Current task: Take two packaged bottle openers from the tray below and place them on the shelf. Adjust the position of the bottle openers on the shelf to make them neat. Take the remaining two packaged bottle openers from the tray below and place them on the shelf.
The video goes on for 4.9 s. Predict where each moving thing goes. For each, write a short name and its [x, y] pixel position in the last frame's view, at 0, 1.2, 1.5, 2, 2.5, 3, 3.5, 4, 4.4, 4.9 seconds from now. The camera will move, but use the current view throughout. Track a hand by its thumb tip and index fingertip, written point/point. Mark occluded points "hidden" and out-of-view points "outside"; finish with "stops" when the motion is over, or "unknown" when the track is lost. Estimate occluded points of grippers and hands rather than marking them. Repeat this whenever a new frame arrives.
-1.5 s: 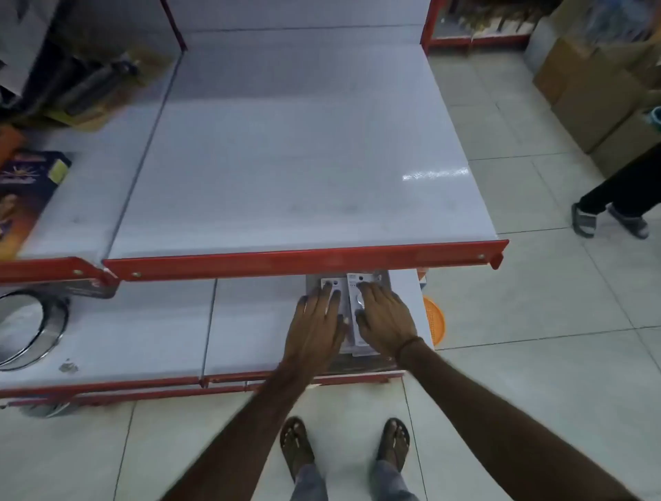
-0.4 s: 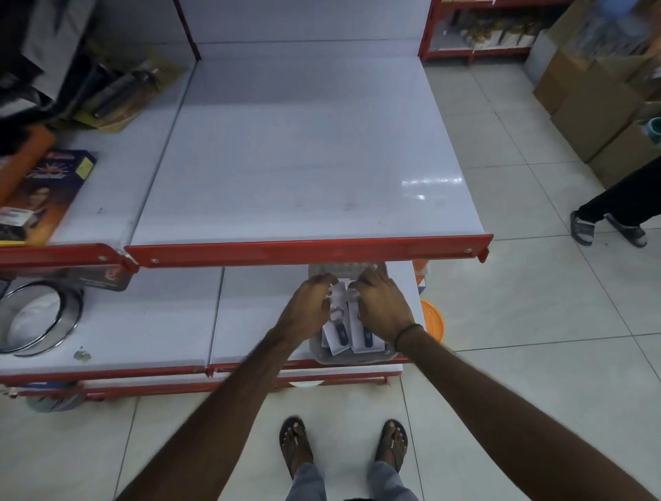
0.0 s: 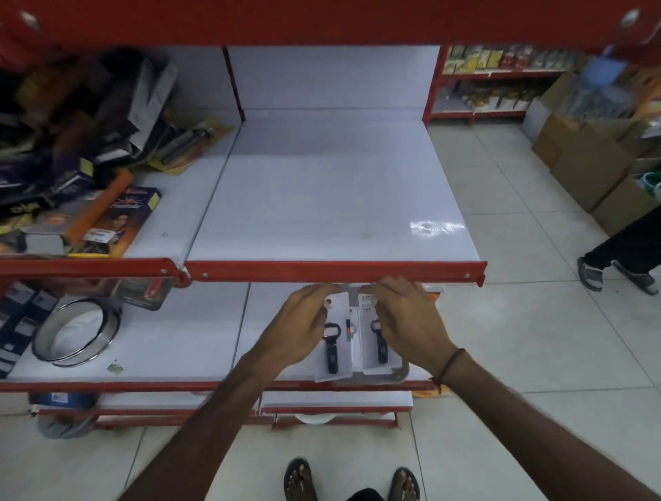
packaged black bottle opener: [333, 339] [275, 233] stops
packaged dark grey bottle opener: [377, 335] [326, 230] [313, 231] stops
packaged white bottle opener: hidden [349, 342] [349, 342] [349, 342] [349, 342] [349, 342] [349, 342] [350, 346] [355, 345] [359, 227]
packaged white bottle opener: hidden [373, 343] [373, 343] [373, 343] [373, 343] [373, 343] [373, 343] [380, 346] [379, 348] [415, 226]
left hand: [322, 299]/[339, 285] [276, 250]/[278, 213] [275, 253]/[281, 214] [272, 257]/[281, 221] [278, 246]/[283, 208] [344, 338]/[347, 321] [358, 330]/[360, 305] [359, 326]/[363, 296] [369, 340]/[365, 327] [348, 179]/[362, 171]
right hand: [382, 303]/[362, 286] [317, 245]/[318, 218] [304, 251]/[306, 217] [310, 258]/[310, 216] [301, 249]/[307, 204] [367, 339]/[369, 330] [365, 333]/[366, 303] [376, 315]/[373, 303] [389, 339]/[384, 325] [426, 170]/[413, 161]

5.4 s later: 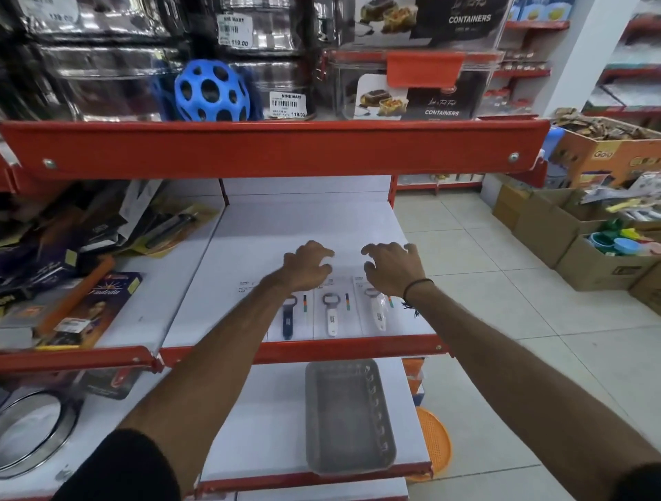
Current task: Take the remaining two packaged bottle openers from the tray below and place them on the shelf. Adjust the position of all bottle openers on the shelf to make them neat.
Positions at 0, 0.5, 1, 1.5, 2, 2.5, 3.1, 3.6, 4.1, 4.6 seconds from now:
packaged dark grey bottle opener: [290, 310] [287, 310] [286, 310] [286, 310] [287, 310] [286, 309] [285, 310] [288, 310] [287, 310] [287, 323]
left hand: [324, 266]/[328, 256] [242, 335]/[249, 287] [237, 341]/[250, 298] [255, 332]/[263, 289] [254, 330]/[261, 288] [254, 330]/[262, 289] [254, 331]/[261, 290] [289, 330]/[289, 289] [289, 330]/[287, 288] [319, 321]/[317, 283]
right hand: [368, 261]/[364, 253] [286, 334]/[286, 297] [282, 334]/[285, 296] [282, 335]/[286, 294] [281, 331]/[288, 299] [283, 329]/[287, 298] [283, 330]/[287, 297] [335, 324]/[335, 291] [326, 325]/[326, 292] [370, 315]/[364, 283]

